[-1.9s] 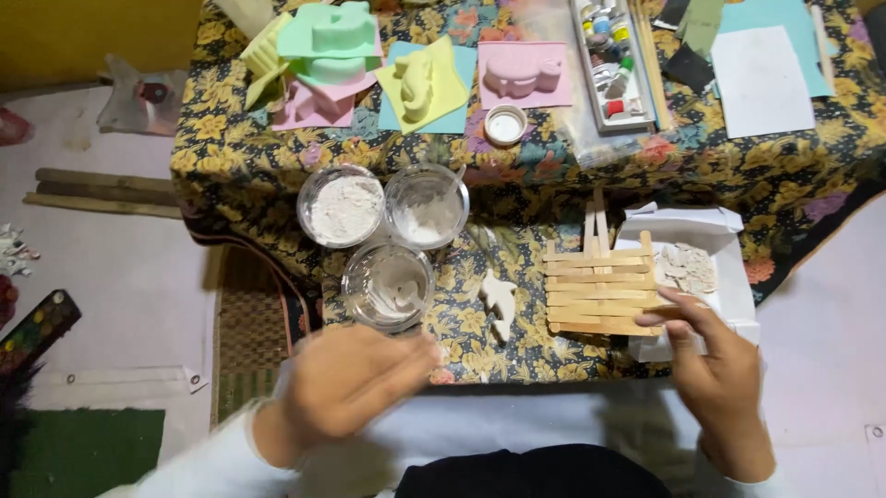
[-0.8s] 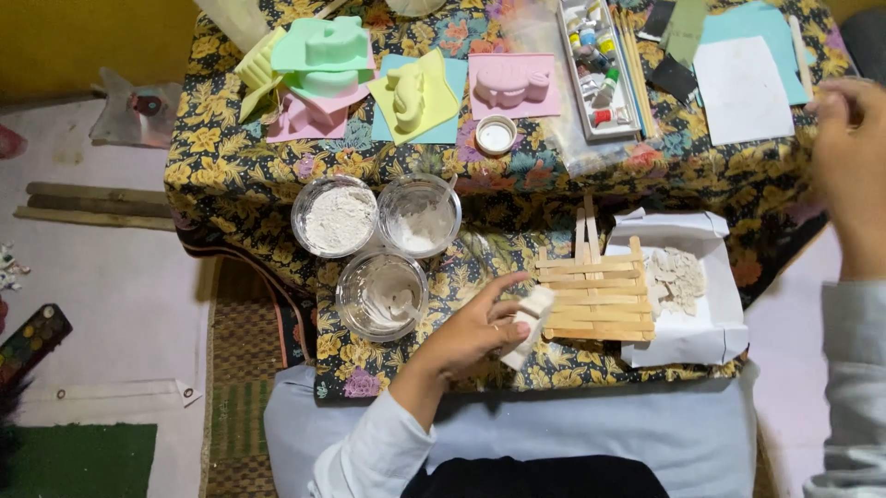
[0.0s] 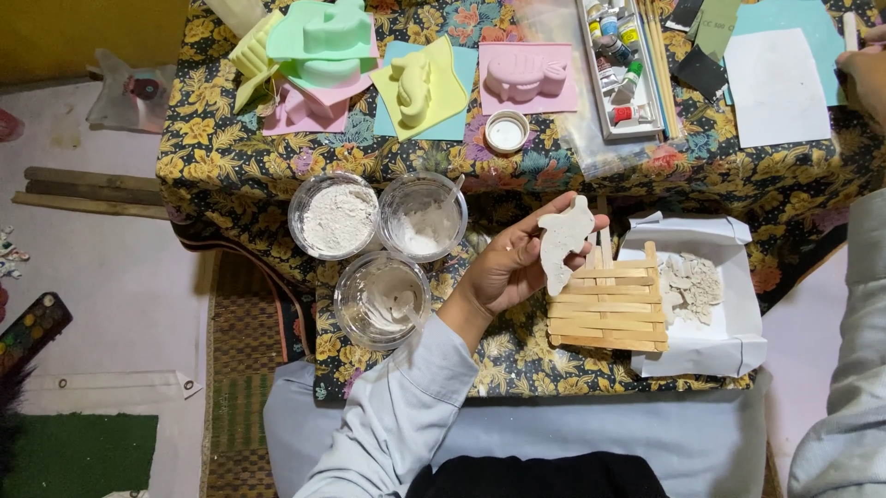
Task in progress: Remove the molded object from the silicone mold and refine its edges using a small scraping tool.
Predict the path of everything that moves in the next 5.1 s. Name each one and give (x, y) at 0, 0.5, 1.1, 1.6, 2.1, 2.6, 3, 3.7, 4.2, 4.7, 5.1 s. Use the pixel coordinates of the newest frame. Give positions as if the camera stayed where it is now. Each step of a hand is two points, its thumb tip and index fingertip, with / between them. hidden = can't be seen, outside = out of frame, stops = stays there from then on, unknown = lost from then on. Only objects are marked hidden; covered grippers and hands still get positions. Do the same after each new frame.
white plaster dolphin: (563, 239) (560, 241) (564, 253) (562, 255) (561, 254) (569, 264) (577, 265) (572, 272) (567, 262) (566, 257) (564, 255)
small flat scraping stick: (851, 41) (875, 145) (653, 262) (586, 268) (576, 273) (593, 263) (634, 246) (620, 253) (603, 250) (593, 268) (586, 261)
left hand: (540, 246)/(573, 196) (547, 246)/(576, 207) (549, 244)/(578, 223) (551, 243)/(578, 229) (551, 241)/(578, 228) (561, 252)/(587, 233) (575, 263)/(591, 240) (575, 269)/(593, 248) (564, 255)/(585, 235) (566, 249)/(583, 224) (561, 243)/(576, 219)
right hand: (836, 45)/(857, 33) (874, 144)/(843, 125) (644, 282)/(649, 259) (604, 282)/(597, 273) (597, 283)/(590, 274) (612, 280)/(606, 270) (649, 261)/(647, 249) (643, 272)/(636, 258) (627, 260)/(618, 255) (626, 274)/(614, 273) (621, 277)/(602, 268)

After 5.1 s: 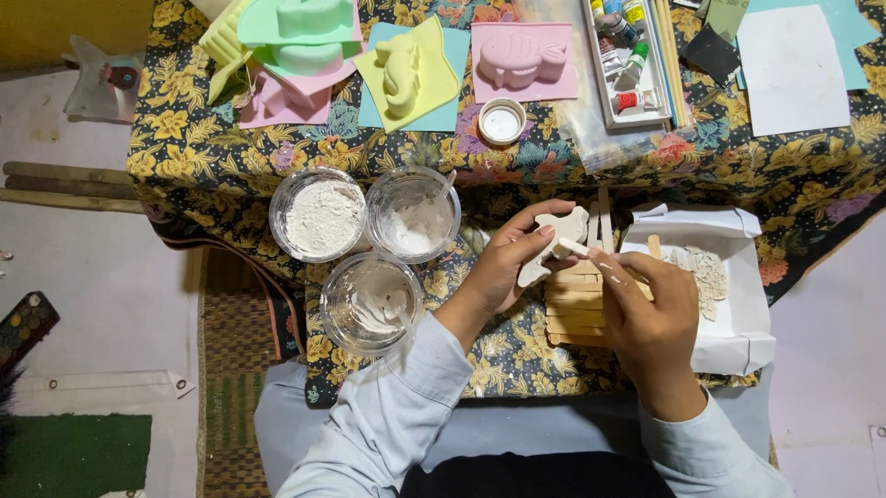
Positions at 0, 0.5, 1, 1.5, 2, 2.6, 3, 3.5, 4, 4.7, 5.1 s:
white plaster dolphin: (556, 241) (556, 239) (556, 239) (555, 236) (551, 235) (547, 239) (553, 247) (574, 254) (562, 286) (566, 241) (559, 228)
small flat scraping stick: (574, 248) (578, 248) (591, 235) (572, 243) (571, 253) (570, 253) (614, 237) (609, 229) (609, 296) (644, 274) (658, 245)
left hand: (553, 228)/(569, 203) (548, 225)/(559, 197) (553, 227)/(564, 196) (551, 225)/(560, 193) (543, 223)/(558, 195) (537, 216)/(560, 205) (546, 218)/(577, 225) (562, 238)/(596, 243) (560, 240)/(598, 279) (570, 263)/(564, 240) (559, 249)/(547, 214)
right hand: (614, 262)/(595, 253) (620, 261)/(603, 254) (626, 253)/(610, 241) (608, 261)/(592, 250) (598, 265)/(588, 257) (604, 267)/(595, 256) (576, 267)/(614, 236) (578, 258)/(617, 227) (589, 308)/(591, 248) (605, 267)/(606, 230) (678, 260)/(662, 249)

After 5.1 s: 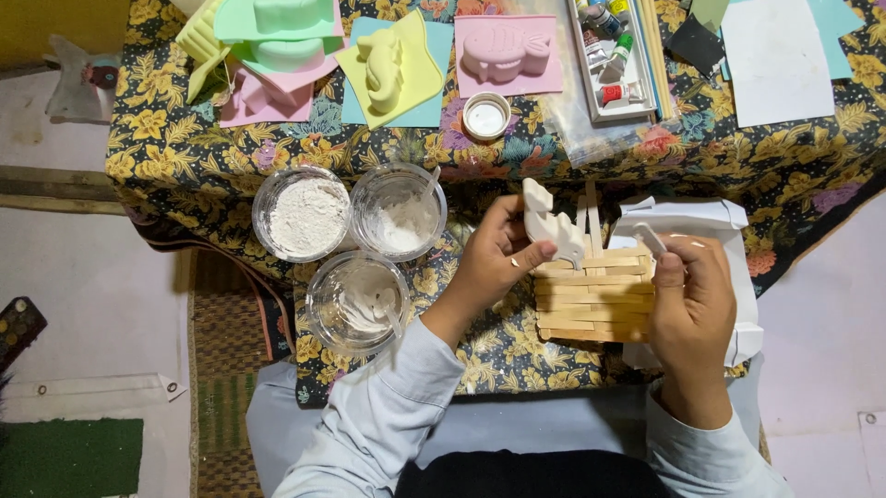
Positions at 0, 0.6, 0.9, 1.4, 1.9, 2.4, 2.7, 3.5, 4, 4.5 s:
white plaster dolphin: (552, 225) (550, 245) (555, 249) (548, 260) (545, 259) (545, 258) (542, 256) (553, 255) (555, 255) (546, 228)
small flat scraping stick: (651, 241) (596, 255) (590, 255) (581, 274) (581, 272) (576, 273) (578, 272) (588, 268) (586, 268) (593, 241)
left hand: (552, 247)/(540, 211) (529, 235)/(556, 214) (535, 244)/(565, 220) (528, 257)/(557, 221) (526, 259)/(556, 223) (525, 261)/(553, 223) (525, 262)/(554, 231) (536, 269)/(563, 230) (544, 268)/(569, 233) (537, 249)/(534, 199)
right hand: (672, 255)/(655, 244) (631, 260)/(619, 250) (626, 264)/(613, 256) (616, 279)/(599, 275) (619, 280)/(598, 277) (617, 279)/(588, 278) (618, 283)/(597, 273) (611, 275)/(599, 267) (594, 272)/(588, 268) (607, 248)/(601, 240)

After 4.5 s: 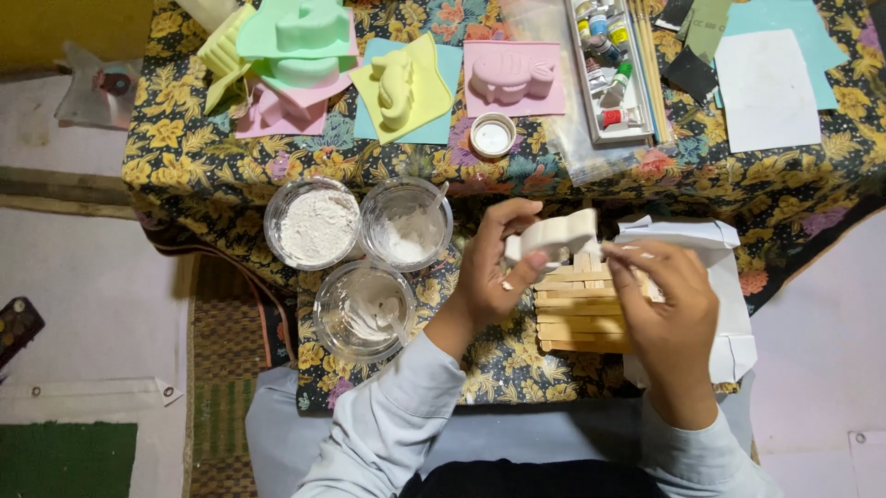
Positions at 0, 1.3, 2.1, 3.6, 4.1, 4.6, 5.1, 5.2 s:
small flat scraping stick: (598, 249) (595, 248) (589, 255) (588, 247) stops
left hand: (544, 255)/(543, 206) (545, 244)/(550, 219) (549, 245)/(555, 220) (530, 221)/(555, 204) (542, 221)/(563, 206) stops

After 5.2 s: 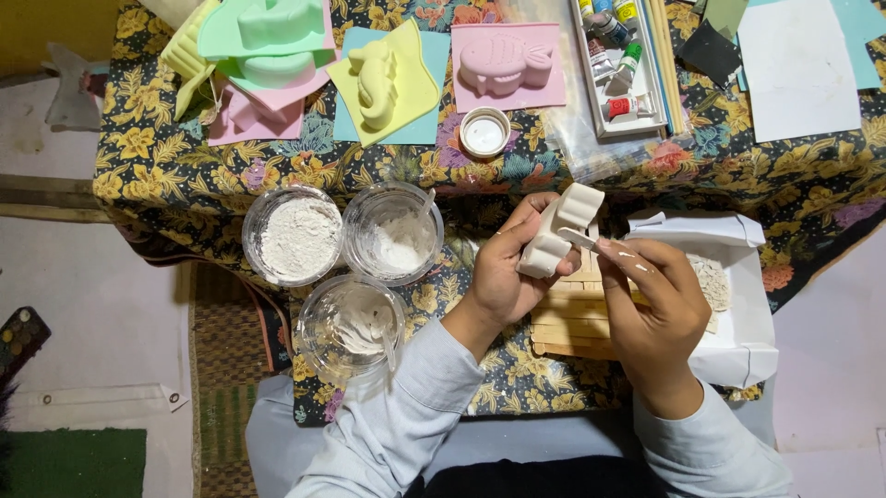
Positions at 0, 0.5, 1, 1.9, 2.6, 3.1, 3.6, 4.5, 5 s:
white plaster dolphin: (559, 230) (557, 230) (556, 229) (595, 246) (574, 230) (568, 236) (586, 256) (570, 295) (528, 294)
small flat scraping stick: (580, 239) (574, 239) (577, 242) (626, 240) (651, 289) hidden hidden (703, 275) (642, 242)
woven popsicle-stick fan: (584, 311) (584, 311) (584, 311) (584, 311) (593, 312) (779, 216) (788, 59) stops
white paper tray with plaster scraps: (710, 292) (710, 292) (710, 292) (710, 292) (710, 292) (710, 292) (710, 292) (633, 286) (575, 294)
left hand: (536, 220)/(558, 202) (535, 219)/(556, 203) (533, 216)/(558, 197) (581, 243)/(605, 210) (559, 222)/(584, 193) (551, 227)/(591, 206) (582, 240)/(602, 230) (575, 280)/(573, 262) (522, 279)/(534, 239)
right hand: (602, 249)/(602, 243) (599, 249)/(599, 242) (602, 248)/(600, 249) (658, 256)/(653, 251) (634, 291)/(644, 296) (837, 219)/(764, 216) unknown

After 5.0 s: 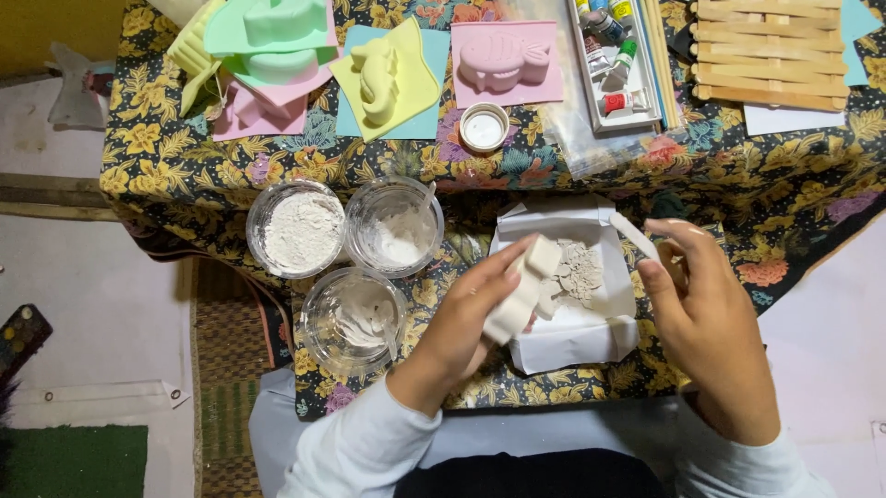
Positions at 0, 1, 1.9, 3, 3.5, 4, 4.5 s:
white plaster dolphin: (523, 289) (552, 245) (524, 241) (532, 255) (550, 269) stops
small flat scraping stick: (635, 238) (579, 237) (588, 244) (586, 248) (632, 243) (598, 253) (600, 256)
left hand: (518, 274)/(529, 236) (532, 237)/(542, 196) (507, 234)/(544, 187) (514, 252)/(562, 214) (531, 268)/(563, 218) stops
right hand: (645, 266)/(650, 231) (619, 251)/(600, 242) (616, 258)/(612, 247) (610, 265)/(607, 241) (651, 265)/(647, 245) (622, 266)/(617, 257) (622, 269)/(616, 259)

